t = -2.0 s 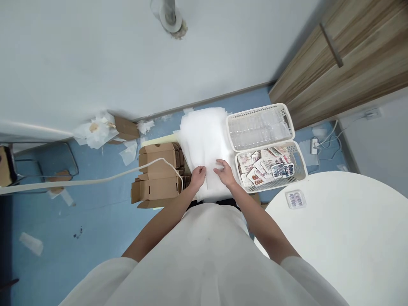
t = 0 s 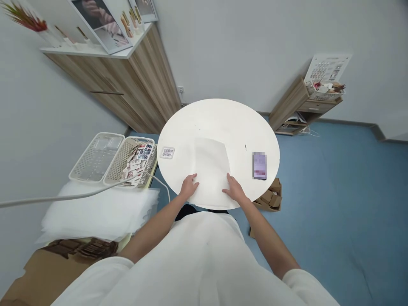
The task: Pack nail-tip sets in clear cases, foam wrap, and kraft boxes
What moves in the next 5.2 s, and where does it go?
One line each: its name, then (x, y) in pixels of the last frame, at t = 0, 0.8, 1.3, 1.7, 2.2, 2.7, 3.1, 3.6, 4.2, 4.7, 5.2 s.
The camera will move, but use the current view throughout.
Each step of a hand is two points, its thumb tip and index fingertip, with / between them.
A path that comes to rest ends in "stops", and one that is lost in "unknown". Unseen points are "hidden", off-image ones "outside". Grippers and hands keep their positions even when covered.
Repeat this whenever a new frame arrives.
clear case of nail tips: (167, 152) (167, 152) (167, 152) (167, 152) (167, 152) (167, 153) (176, 157) (210, 172) (212, 185) (210, 187) (208, 188)
left hand: (197, 183)/(197, 175) (201, 191)/(202, 183) (202, 187)/(204, 178) (200, 187)/(201, 178) (173, 169)/(170, 164) (166, 161)/(163, 155) (172, 164)/(173, 159) (202, 177)/(205, 174) (204, 191)/(207, 187) (205, 200)/(210, 187) (203, 197)/(210, 190)
right hand: (224, 190)/(227, 174) (221, 198)/(220, 186) (220, 191)/(219, 181) (219, 191)/(220, 182) (192, 179)/(191, 171) (166, 164)/(172, 155) (178, 166)/(181, 159) (216, 181)/(214, 175) (220, 195)/(216, 189) (213, 200)/(211, 186) (212, 197)/(211, 190)

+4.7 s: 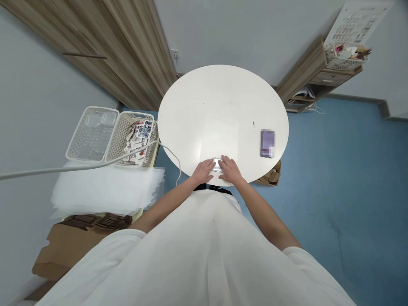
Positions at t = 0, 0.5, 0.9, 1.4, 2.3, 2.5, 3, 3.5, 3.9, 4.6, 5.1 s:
white foam wrap sheet: (219, 149) (219, 148) (220, 151) (220, 146) (217, 149) (217, 148) (216, 153) (217, 152) (217, 154) (219, 156) (217, 160)
left hand: (212, 177)/(217, 165) (210, 174)/(217, 167) (207, 172)/(215, 169) (210, 167)/(215, 164) (213, 166)/(218, 154) (214, 166)/(218, 155) (215, 170)/(216, 161) (204, 157)/(203, 157) (202, 154)/(200, 152) (215, 165)/(219, 153) (212, 170)/(216, 159)
right hand: (220, 177)/(218, 164) (219, 174)/(217, 167) (220, 181)/(224, 165) (226, 169)/(223, 166) (228, 155)/(226, 155) (223, 162)/(224, 152) (219, 169)/(218, 166) (224, 161)/(224, 158) (229, 158)/(229, 156) (226, 160)/(234, 154) (225, 164)/(228, 164)

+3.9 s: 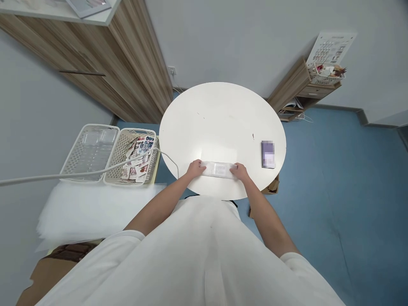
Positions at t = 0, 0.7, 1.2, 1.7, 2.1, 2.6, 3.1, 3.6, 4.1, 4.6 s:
white foam wrap sheet: (218, 165) (220, 167) (218, 172) (214, 172) (212, 171) (209, 168) (208, 169) (211, 169) stops
left hand: (205, 168)/(203, 165) (218, 178)/(222, 166) (217, 184)/(220, 172) (214, 187)/(221, 174) (211, 191)/(218, 181) (202, 177)/(191, 173) unknown
right hand: (232, 170)/(232, 167) (230, 172)/(236, 166) (229, 177)/(231, 176) (221, 178)/(219, 174) (220, 181)/(222, 169) (215, 181)/(218, 170) (213, 182)/(216, 170) (212, 182)/(215, 170) (216, 177)/(215, 170) (218, 178)/(217, 170)

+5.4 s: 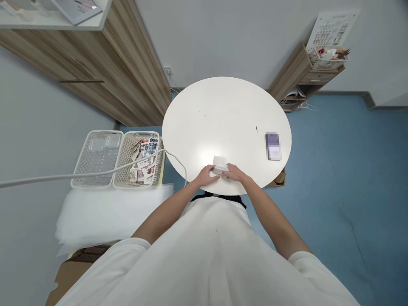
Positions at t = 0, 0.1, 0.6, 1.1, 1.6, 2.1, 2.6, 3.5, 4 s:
white foam wrap sheet: (220, 166) (220, 166) (220, 163) (220, 164) (220, 163) (197, 155) (175, 143) stops
left hand: (218, 176)/(218, 168) (216, 172)/(216, 166) (214, 168)/(213, 161) (218, 170)/(216, 163) (214, 172)/(210, 166) (196, 165)/(191, 157) (176, 153)/(171, 146) (180, 161)/(173, 153) (193, 183)/(189, 177)
right hand: (223, 174)/(224, 173) (223, 169)/(224, 171) (226, 168)/(230, 159) (224, 173)/(223, 164) (231, 171)/(230, 164) (201, 165)/(201, 156) (178, 152)/(180, 144) (184, 158)/(187, 147) (202, 176)/(200, 171)

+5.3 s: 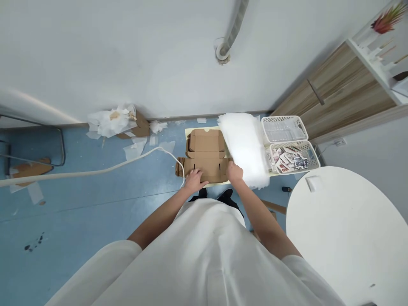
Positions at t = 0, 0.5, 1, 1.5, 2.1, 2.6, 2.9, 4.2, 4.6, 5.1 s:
kraft cardboard mailer box: (207, 156) (209, 155) (209, 153) (213, 151) (232, 163) (280, 181) (308, 217) (314, 232) (304, 232) (303, 230)
left hand: (207, 182)/(204, 174) (207, 179)/(206, 176) (202, 171)/(203, 174) (211, 178)/(214, 179) (216, 176)/(207, 163) (261, 195)/(260, 190) (293, 215)/(292, 211) (301, 230)/(304, 235) (300, 232)/(302, 240) (307, 239)/(328, 233)
right hand: (228, 170)/(229, 166) (233, 166)/(234, 161) (212, 186)/(213, 182) (234, 167)/(244, 157) (259, 182)/(262, 169) (317, 229)/(329, 217) (344, 274)/(339, 262) (345, 273)/(344, 275) (348, 259)/(340, 255) (349, 260)/(344, 261)

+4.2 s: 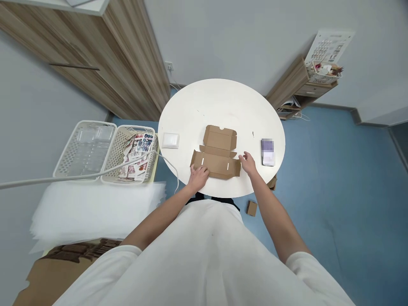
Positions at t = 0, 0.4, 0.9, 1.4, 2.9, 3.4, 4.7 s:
kraft cardboard mailer box: (218, 153) (221, 154) (222, 151) (217, 157) (215, 162) (212, 165) (216, 163)
left hand: (206, 177)/(211, 174) (208, 177)/(216, 175) (214, 173)/(213, 153) (210, 177)/(214, 156) (204, 176)/(198, 166) (197, 175)/(197, 168) (211, 184)/(206, 160)
right hand: (240, 156)/(244, 152) (236, 143)/(235, 145) (236, 145)/(236, 148) (232, 154)/(232, 151) (220, 186)/(220, 162) (215, 191)/(217, 163) (238, 173)/(243, 168)

